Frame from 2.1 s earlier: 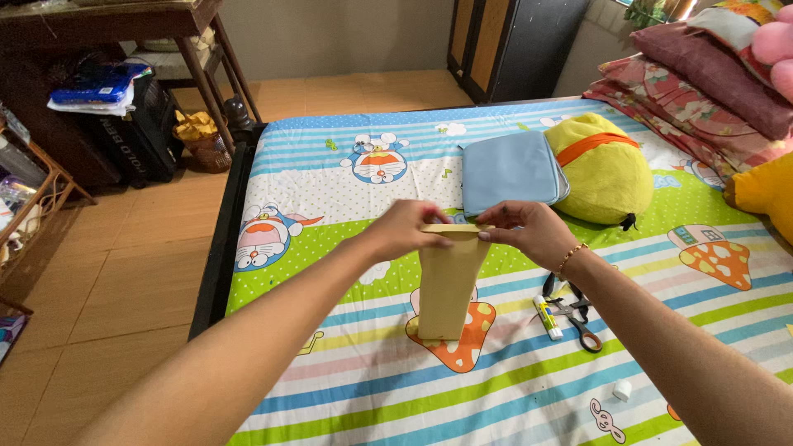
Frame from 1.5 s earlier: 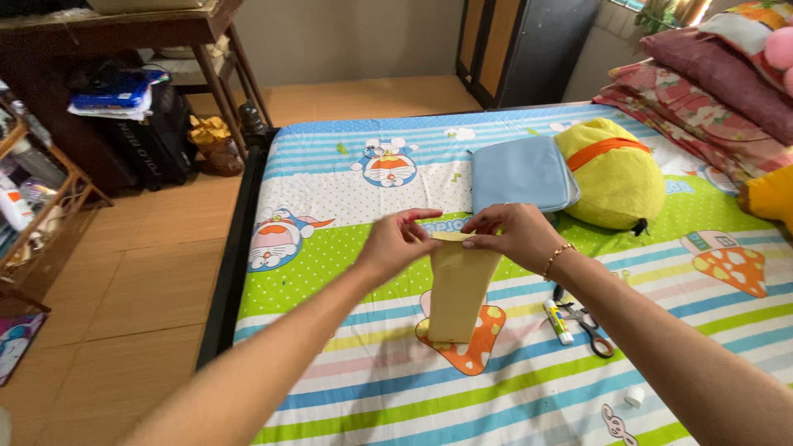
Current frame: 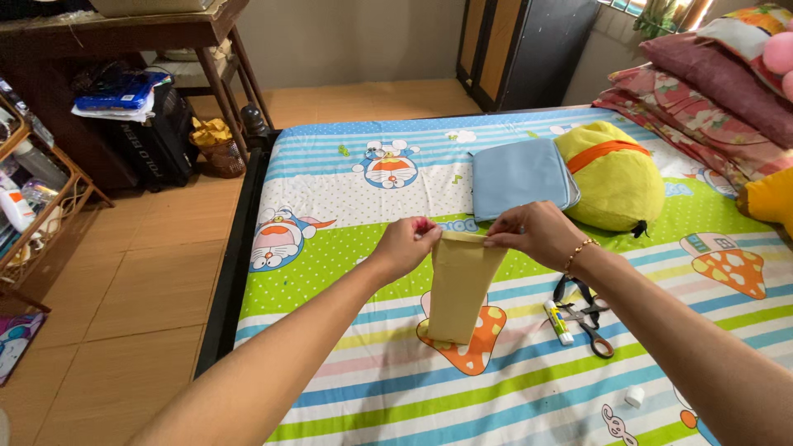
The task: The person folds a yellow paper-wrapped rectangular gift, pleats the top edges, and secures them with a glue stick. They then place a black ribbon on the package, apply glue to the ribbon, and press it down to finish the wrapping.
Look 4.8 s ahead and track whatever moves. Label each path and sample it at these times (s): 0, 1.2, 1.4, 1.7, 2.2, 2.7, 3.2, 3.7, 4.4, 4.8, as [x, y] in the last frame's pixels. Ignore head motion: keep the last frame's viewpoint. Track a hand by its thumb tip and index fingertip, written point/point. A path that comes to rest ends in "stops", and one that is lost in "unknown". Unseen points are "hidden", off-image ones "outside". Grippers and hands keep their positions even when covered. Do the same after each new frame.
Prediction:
yellow paper-wrapped gift: [460, 290] [455, 304] [455, 306] [459, 303] [458, 301] [459, 301] [461, 300] [455, 294] [457, 295] [450, 299]
left hand: [443, 230]/[440, 234] [478, 263]/[471, 263] [478, 262]/[470, 262] [461, 265]/[464, 262] [463, 269]/[453, 258] [462, 261]/[450, 255] [450, 260]/[448, 251] [440, 249]/[461, 242] [456, 252]/[455, 254] [457, 255]/[461, 254]
right hand: [489, 243]/[494, 235] [494, 260]/[494, 250] [492, 260]/[493, 253] [495, 260]/[495, 257] [486, 254]/[486, 252] [477, 252]/[482, 250] [481, 254]/[479, 245] [490, 244]/[484, 237] [491, 251]/[494, 244] [490, 256]/[488, 248]

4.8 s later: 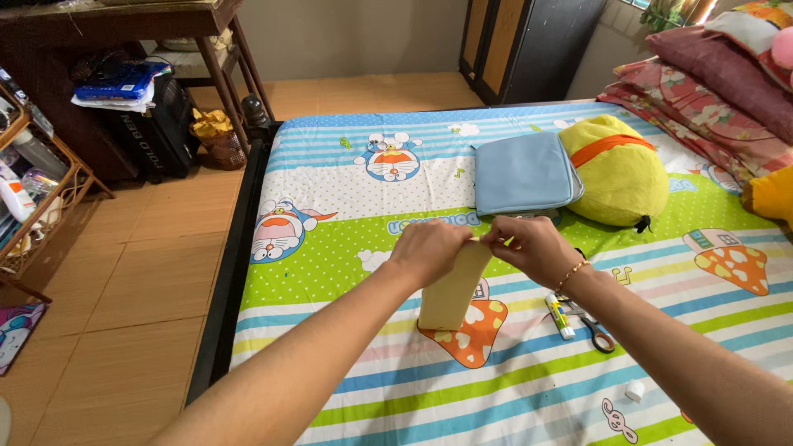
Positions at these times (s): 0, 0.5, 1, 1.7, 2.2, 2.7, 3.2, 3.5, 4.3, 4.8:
left hand: [457, 246]/[461, 246] [461, 256]/[456, 246] [457, 261]/[450, 252] [445, 255]/[444, 241] [441, 239]/[441, 231] [435, 248]/[433, 244] [450, 252]/[448, 245] [455, 258]/[446, 242] [475, 274]/[462, 258] [454, 255]/[455, 254]
right hand: [490, 247]/[489, 240] [480, 252]/[479, 234] [485, 263]/[488, 249] [482, 248]/[485, 240] [486, 245]/[487, 240] [461, 255]/[468, 246] [466, 259]/[474, 249] [481, 253]/[485, 244] [484, 258]/[485, 267] [483, 252]/[483, 262]

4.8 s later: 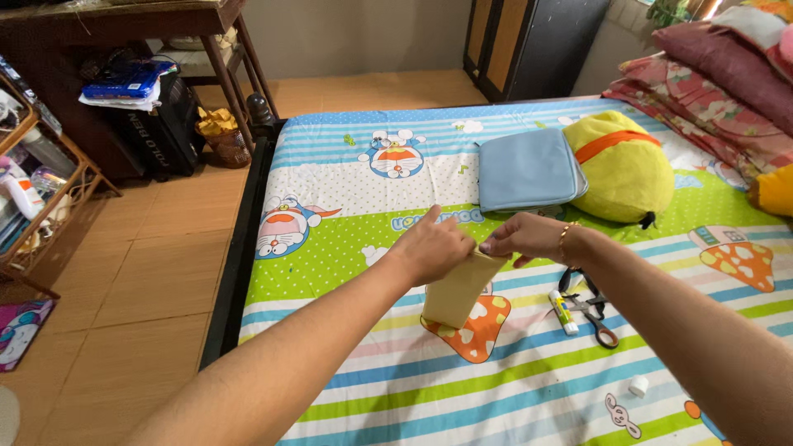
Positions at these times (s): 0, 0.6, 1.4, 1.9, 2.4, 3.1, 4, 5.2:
yellow paper-wrapped gift: [455, 292] [451, 289] [448, 296] [444, 296] [444, 299] [441, 296] [441, 289] [448, 308]
left hand: [456, 251]/[457, 250] [442, 258]/[457, 253] [449, 260]/[460, 252] [429, 253]/[438, 249] [448, 265]/[442, 253] [436, 255]/[428, 236] [442, 248]/[435, 235] [443, 266]/[440, 269]
right hand: [484, 247]/[484, 258] [480, 250]/[478, 246] [476, 260]/[476, 253] [470, 263]/[465, 254] [471, 265]/[470, 254] [471, 266]/[474, 255] [478, 260]/[470, 249] [482, 265]/[483, 257]

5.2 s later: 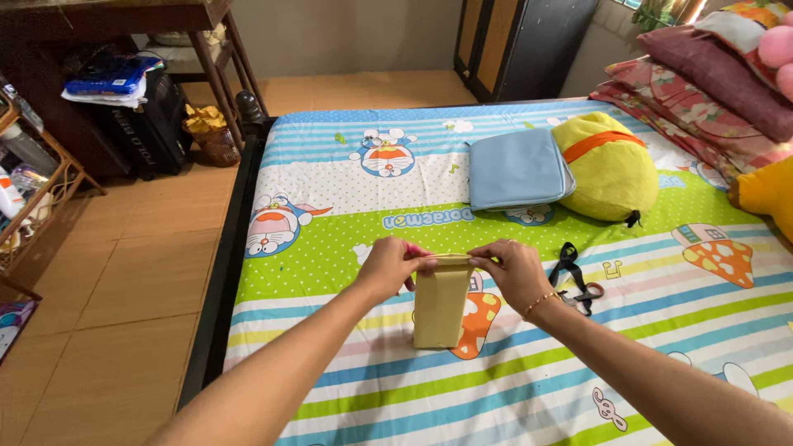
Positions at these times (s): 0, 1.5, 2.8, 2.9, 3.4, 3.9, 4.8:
left hand: [435, 262]/[433, 265] [428, 264]/[431, 260] [455, 281]/[439, 265] [457, 287]/[437, 269] [437, 281]/[451, 263] [481, 304]/[459, 272] [459, 287]/[450, 280]
right hand: [475, 262]/[475, 254] [466, 265]/[464, 263] [477, 279]/[476, 267] [479, 282]/[473, 271] [474, 278]/[478, 265] [470, 274]/[476, 283] [474, 286]/[468, 272]

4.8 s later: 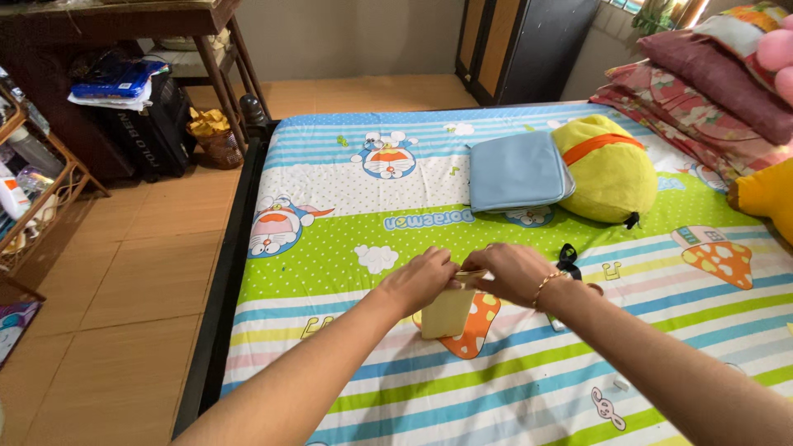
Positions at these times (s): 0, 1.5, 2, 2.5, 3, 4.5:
yellow paper-wrapped gift: [447, 310] [446, 308] [448, 300] [446, 300] [449, 299] [465, 325]
left hand: [459, 286]/[450, 279] [427, 289]/[452, 270] [441, 272]/[435, 260] [432, 263]/[411, 250] [445, 267]/[433, 252] [465, 334]/[468, 299]
right hand: [474, 284]/[468, 270] [476, 285]/[459, 273] [475, 287]/[458, 269] [468, 275]/[455, 267] [466, 270]/[464, 260] [467, 280]/[460, 251]

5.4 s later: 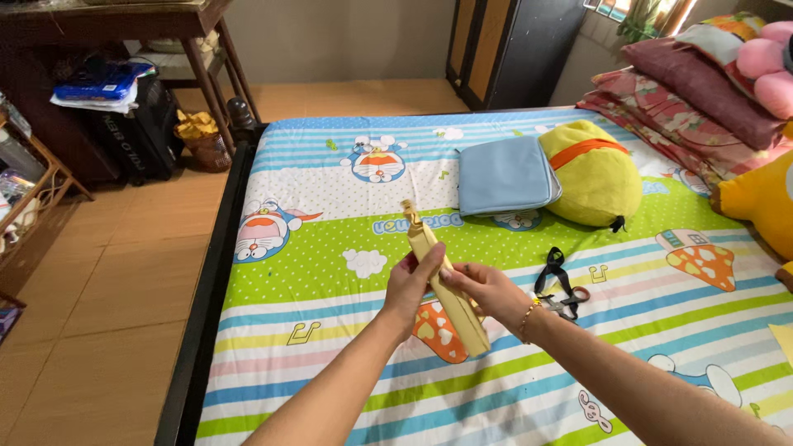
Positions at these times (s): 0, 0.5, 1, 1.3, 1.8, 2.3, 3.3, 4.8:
yellow paper-wrapped gift: [447, 287] [430, 287] [416, 298] [419, 307] [426, 318] [435, 306] [449, 311] [444, 323]
left hand: [438, 247]/[442, 253] [410, 239]/[427, 256] [397, 247]/[415, 271] [417, 252]/[423, 282] [434, 280]/[438, 296] [456, 310]/[428, 259] [474, 329]/[442, 273] [453, 287]/[440, 260]
right hand: [451, 275]/[444, 277] [434, 295]/[426, 286] [425, 325]/[419, 309] [428, 326]/[424, 308] [443, 300]/[436, 291] [460, 274]/[446, 253] [453, 283]/[456, 288] [459, 297]/[454, 286]

